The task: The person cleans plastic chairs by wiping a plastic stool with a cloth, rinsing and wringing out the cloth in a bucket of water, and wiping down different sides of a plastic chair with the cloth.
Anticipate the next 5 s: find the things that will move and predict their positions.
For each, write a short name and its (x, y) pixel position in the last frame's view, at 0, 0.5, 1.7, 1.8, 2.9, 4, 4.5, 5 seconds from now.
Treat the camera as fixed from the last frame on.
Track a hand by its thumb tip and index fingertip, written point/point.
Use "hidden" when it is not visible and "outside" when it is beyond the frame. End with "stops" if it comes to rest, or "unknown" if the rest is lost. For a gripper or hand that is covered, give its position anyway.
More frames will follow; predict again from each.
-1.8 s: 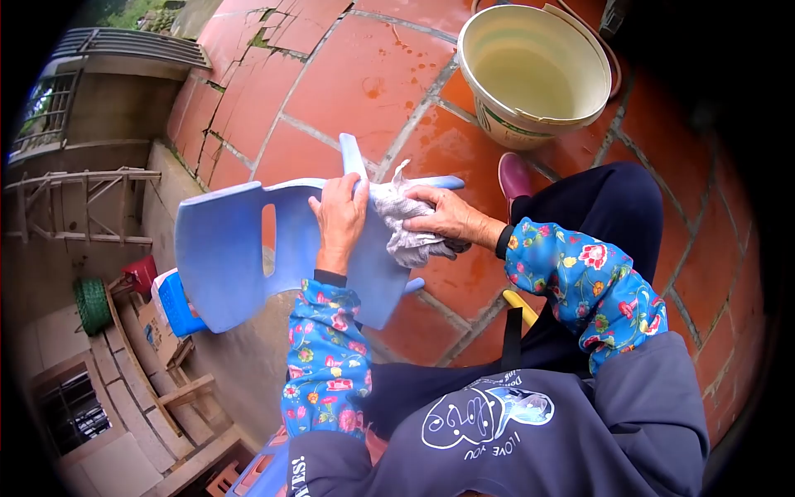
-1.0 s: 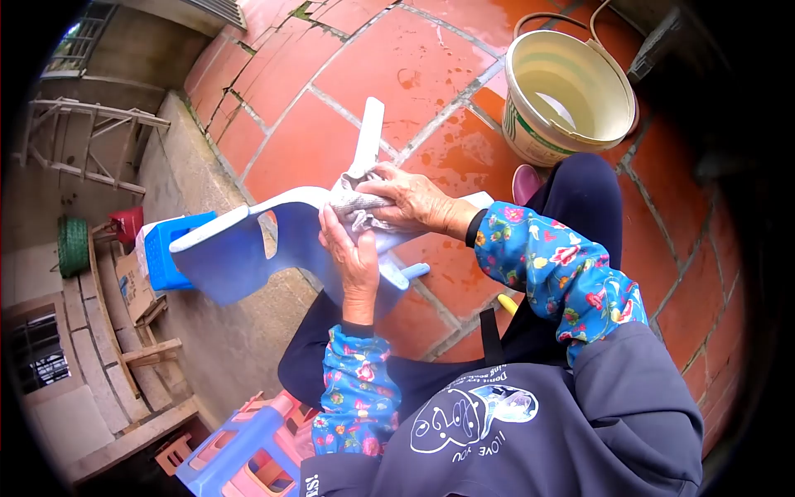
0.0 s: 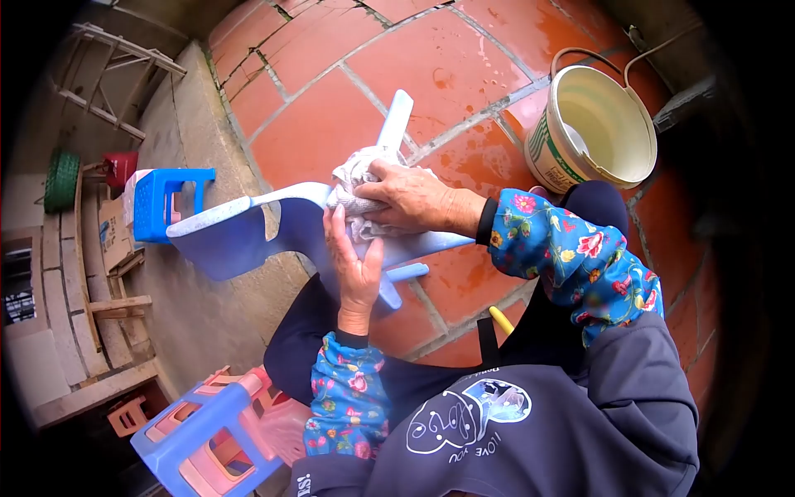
light blue plastic chair: (302, 230) (298, 237) (289, 256) (289, 256) (303, 250) (337, 186) (365, 171) (372, 169)
gray-white cloth: (366, 193) (403, 112) (454, 245) (417, 238) (447, 242) (495, 153) (507, 138) (520, 123)
left hand: (377, 241)/(339, 208) (370, 248)/(348, 214) (372, 231)/(346, 220) (377, 230)/(351, 218) (400, 221)/(381, 208) (430, 266)/(391, 228) (454, 248)/(418, 215) (449, 236)/(424, 208)
right hand: (372, 217)/(360, 194) (401, 104)/(400, 92) (449, 250)/(444, 209) (419, 251)/(408, 209) (447, 254)/(443, 211) (483, 167)/(486, 141) (501, 156)/(500, 149) (514, 117)/(517, 106)

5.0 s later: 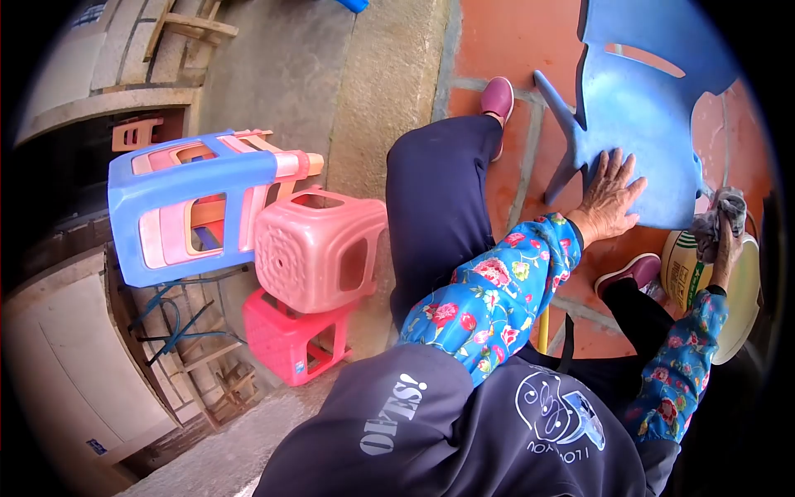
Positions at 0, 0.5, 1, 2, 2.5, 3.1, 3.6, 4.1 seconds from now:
light blue plastic chair: (636, 106) (642, 104) (642, 114) (658, 125) (685, 116) (674, 109) (674, 107) (671, 116)
gray-white cloth: (720, 217) (674, 167) (687, 140) (701, 147) (656, 121) (680, 188) (686, 173) (689, 263)
left hand: (635, 221)/(642, 180) (604, 156)/(572, 132) (604, 159)/(573, 133) (607, 145)/(582, 134) (585, 136)/(593, 128) (598, 138)/(590, 133) (595, 135)/(589, 131) (610, 161)/(600, 161)
right hand: (724, 211)/(728, 207) (658, 189)/(670, 164) (679, 148)/(692, 131) (689, 149)/(706, 138) (618, 140)/(633, 111) (655, 212)/(666, 178) (656, 195)/(670, 169) (678, 259)/(696, 258)

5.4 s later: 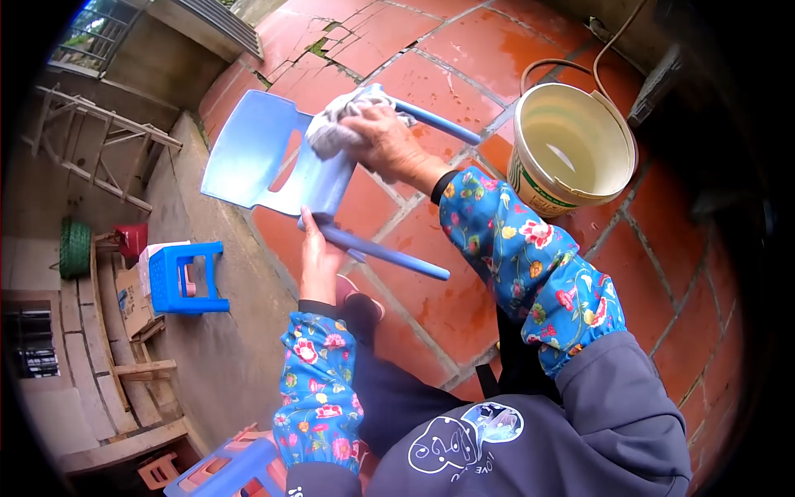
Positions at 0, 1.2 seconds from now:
gray-white cloth: (345, 119) (389, 128)
right hand: (352, 149)/(343, 126) (379, 109)/(388, 91)

